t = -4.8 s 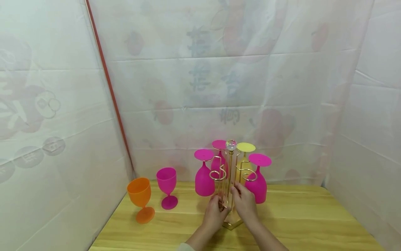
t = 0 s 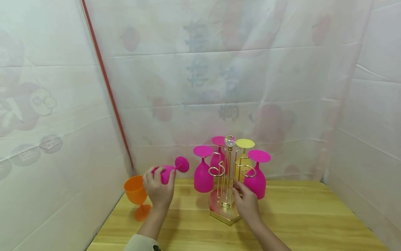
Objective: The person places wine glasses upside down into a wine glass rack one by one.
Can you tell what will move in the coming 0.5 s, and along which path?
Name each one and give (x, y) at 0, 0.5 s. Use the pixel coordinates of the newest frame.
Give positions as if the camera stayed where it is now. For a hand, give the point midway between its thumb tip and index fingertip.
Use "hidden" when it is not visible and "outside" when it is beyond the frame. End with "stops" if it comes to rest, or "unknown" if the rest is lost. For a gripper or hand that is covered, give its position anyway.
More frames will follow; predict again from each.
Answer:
pink plastic wine glass: (167, 173) (160, 165)
left hand: (169, 171) (146, 166)

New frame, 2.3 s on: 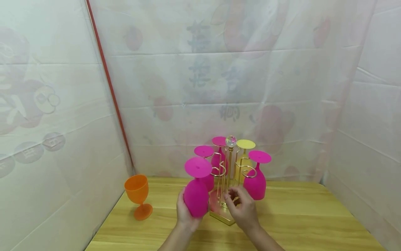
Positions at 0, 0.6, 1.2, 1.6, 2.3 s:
pink plastic wine glass: (196, 193) (211, 199) (220, 196) (225, 194) (231, 191)
left hand: (193, 186) (208, 192) (217, 191) (220, 190) (236, 190)
right hand: (229, 196) (217, 199) (220, 197) (225, 193) (231, 194)

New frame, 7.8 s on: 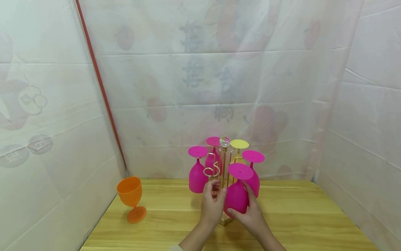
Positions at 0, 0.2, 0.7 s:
left hand: (226, 187) (218, 187) (219, 196)

